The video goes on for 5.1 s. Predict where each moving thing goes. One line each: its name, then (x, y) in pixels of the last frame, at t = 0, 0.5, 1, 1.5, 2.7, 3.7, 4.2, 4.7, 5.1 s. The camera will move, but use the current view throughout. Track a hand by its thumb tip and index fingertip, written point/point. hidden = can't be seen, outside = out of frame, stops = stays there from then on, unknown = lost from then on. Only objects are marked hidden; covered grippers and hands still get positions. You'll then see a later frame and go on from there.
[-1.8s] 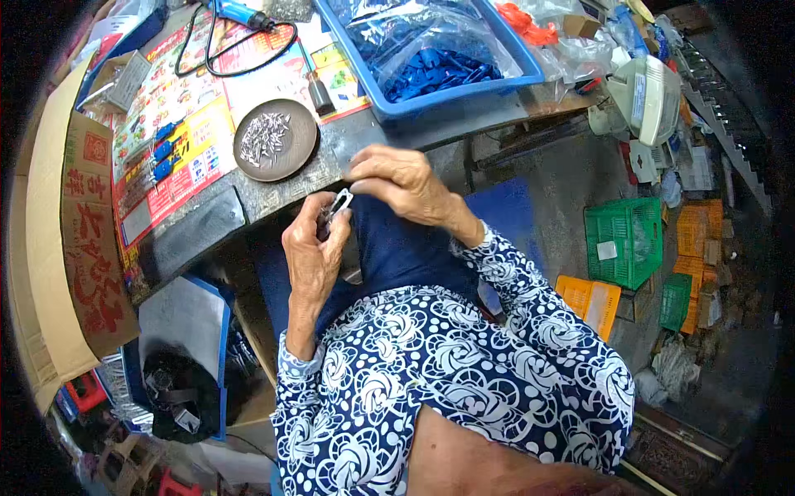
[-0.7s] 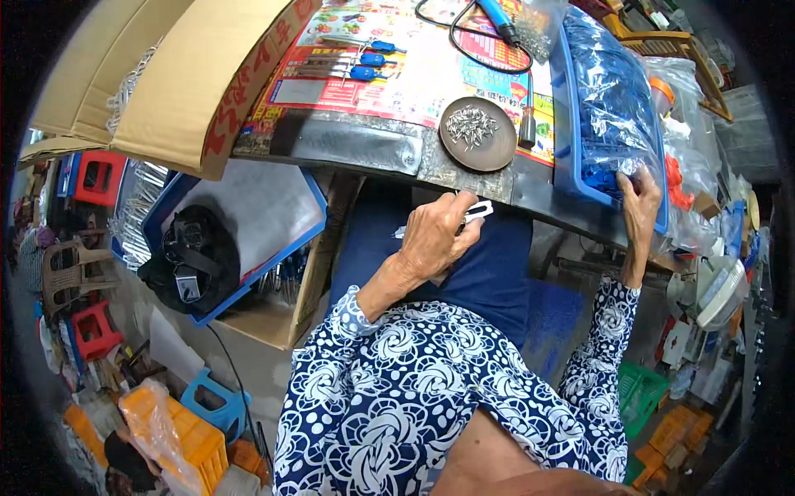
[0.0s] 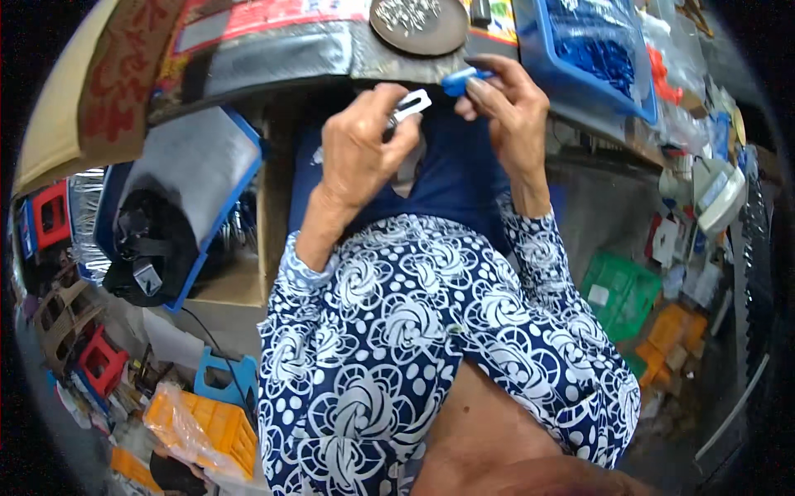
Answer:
slotted silver metal tool body: (400, 113) (399, 119) (392, 134) (393, 191) (399, 217) stops
blue plastic tip piece: (462, 81) (442, 99) (423, 118) (422, 177) (422, 212) stops
left hand: (412, 118)/(403, 100) (411, 122)/(405, 105) (409, 136)/(399, 120) (406, 194)/(402, 179) (409, 223)/(407, 207) (415, 226)/(408, 214) stops
right hand: (473, 81)/(470, 61) (458, 98)/(449, 82) (436, 122)/(429, 100) (427, 182)/(422, 161) (429, 222)/(422, 205) stops

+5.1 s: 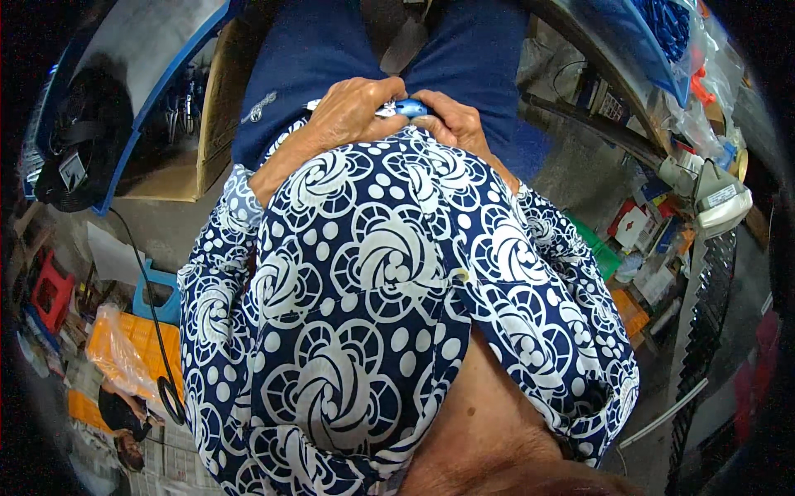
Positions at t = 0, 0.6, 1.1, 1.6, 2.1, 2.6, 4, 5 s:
slotted silver metal tool body: (385, 109) (384, 105) (385, 105) (384, 103) (384, 103) (384, 103) outside outside
blue plastic tip piece: (411, 108) (410, 103) (410, 104) (410, 101) (408, 100) (409, 101) outside outside
left hand: (401, 118)/(398, 99) (398, 112)/(394, 98) (399, 115)/(396, 100) (401, 113)/(396, 95) (399, 111)/(395, 94) (399, 111)/(393, 95) outside outside
right hand: (414, 119)/(414, 101) (414, 117)/(411, 98) (411, 117)/(411, 98) (412, 115)/(409, 93) (411, 112)/(410, 92) (410, 113)/(408, 93) outside outside

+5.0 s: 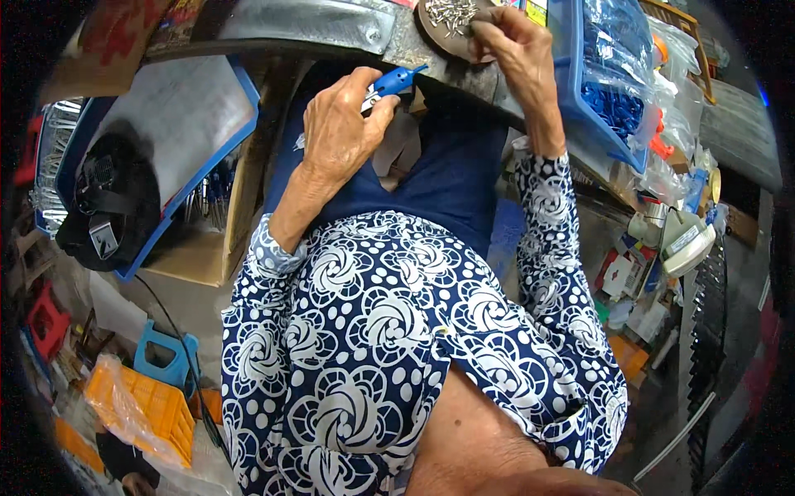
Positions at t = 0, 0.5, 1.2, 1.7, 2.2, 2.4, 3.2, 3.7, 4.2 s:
slotted silver metal tool body: (369, 99) (385, 92) (341, 115) (309, 134) (306, 120) (302, 112) (410, 96) (387, 80) (397, 61)
blue plastic tip piece: (394, 82) (401, 77) (409, 80) (418, 96) (422, 101) (422, 96) (436, 90) (413, 70) (422, 49)
left hand: (395, 99)/(383, 81) (400, 92)/(391, 67) (402, 98)/(394, 80) (411, 111)/(408, 89) (409, 114)/(412, 91) (409, 110)/(404, 89) (423, 103)/(420, 82) (402, 83)/(396, 62) (411, 61)/(404, 43)
right hand: (484, 26)/(484, 30) (423, 70)/(429, 68) (420, 80)/(429, 71) (432, 91)/(426, 83) (439, 97)/(425, 91) (445, 90)/(425, 86) (466, 77)/(451, 79) (468, 35)/(474, 32) (474, 28)/(483, 35)

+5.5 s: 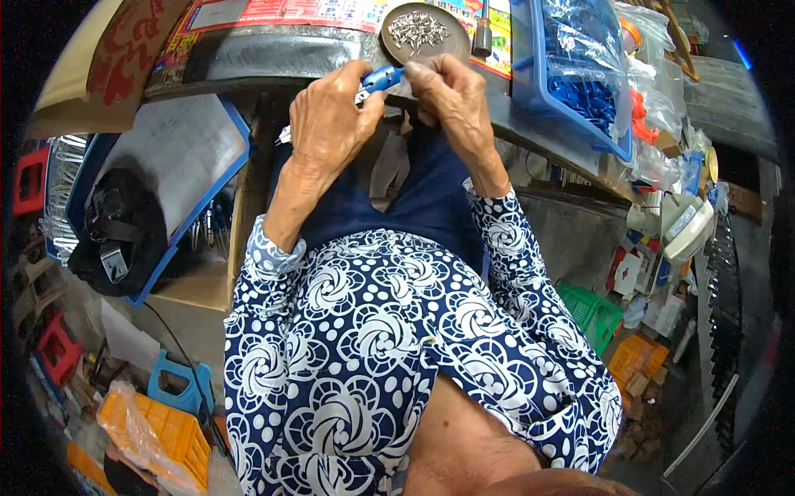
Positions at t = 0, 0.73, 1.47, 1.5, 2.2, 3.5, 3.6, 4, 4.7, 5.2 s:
slotted silver metal tool body: (361, 95) (325, 182) (330, 185) (329, 185) (328, 183) (333, 177) (332, 179) (333, 174) (330, 173) (327, 171)
blue plastic tip piece: (383, 79) (361, 140) (356, 150) (356, 150) (354, 153) (358, 143) (357, 143) (357, 143) (356, 144) (354, 133)
left hand: (377, 91)/(368, 76) (361, 151)/(353, 143) (352, 151)/(347, 153) (352, 151)/(348, 153) (346, 144)/(349, 154) (349, 137)/(352, 144) (348, 135)/(351, 142) (351, 133)/(352, 144) (350, 134)/(348, 143) (350, 132)/(347, 133)
right hand: (410, 71)/(415, 84) (371, 118)/(361, 126) (361, 132)/(351, 138) (362, 132)/(352, 139) (362, 126)/(354, 135) (364, 119)/(358, 126) (366, 118)/(358, 125) (366, 120)/(356, 129) (363, 119)/(357, 127) (366, 108)/(354, 119)

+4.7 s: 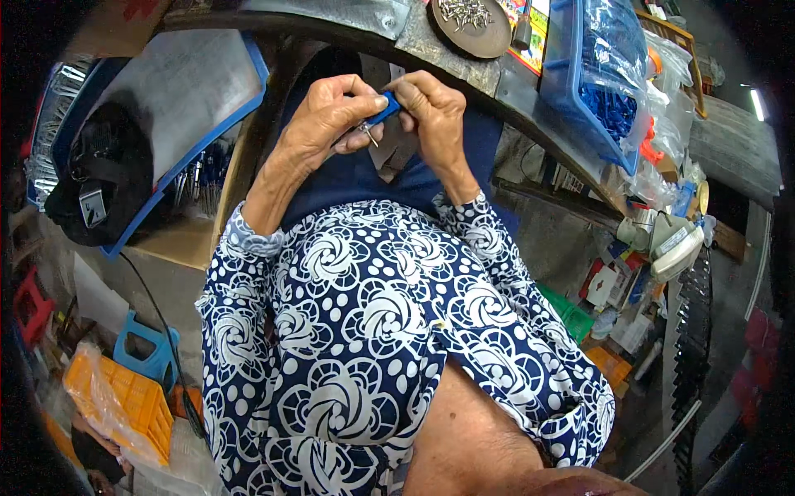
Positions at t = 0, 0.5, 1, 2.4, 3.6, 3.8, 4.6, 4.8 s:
slotted silver metal tool body: (352, 131) (348, 130) (354, 123) (343, 82) (352, 85) (346, 83) (341, 75) (355, 31)
blue plastic tip piece: (384, 107) (385, 95) (384, 93) (366, 24) (377, 25) (367, 24) (387, 19) (384, 4)
small dark metal hammer: (522, 31) (522, 31) (522, 31) (522, 23) outside outside (536, 16) (527, 16)
left hand: (382, 95)/(375, 104) (384, 92)/(376, 94) (386, 89)/(374, 95) (374, 40)/(353, 12) (381, 39)/(359, 8) (375, 40)/(353, 9) (389, 19)/(378, 19) (387, 6)/(375, 5)
right hand: (397, 83)/(387, 90) (401, 72)/(386, 81) (396, 72)/(381, 80) (515, 30)/(535, 37) outside outside (526, 19)/(540, 23) (519, 16)/(534, 14)

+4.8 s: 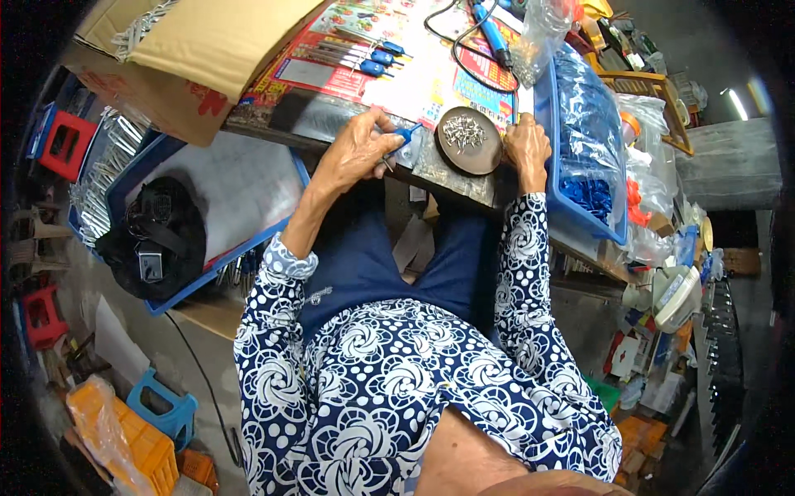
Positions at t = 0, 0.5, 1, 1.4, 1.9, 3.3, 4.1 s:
slotted silver metal tool body: (383, 161) (368, 115) (369, 29) (370, 32) stops
blue plastic tip piece: (402, 136) (401, 79) (401, 42) (394, 41) (393, 34) stops
left hand: (405, 139)/(396, 136) (381, 106)/(388, 86) (374, 96)/(378, 67) (133, 105)/outside unknown
right hand: (509, 123)/(521, 118) (392, 116)/(382, 101) (411, 47)/(421, 40) (418, 43)/(421, 41) (421, 32)/(420, 20) outside outside

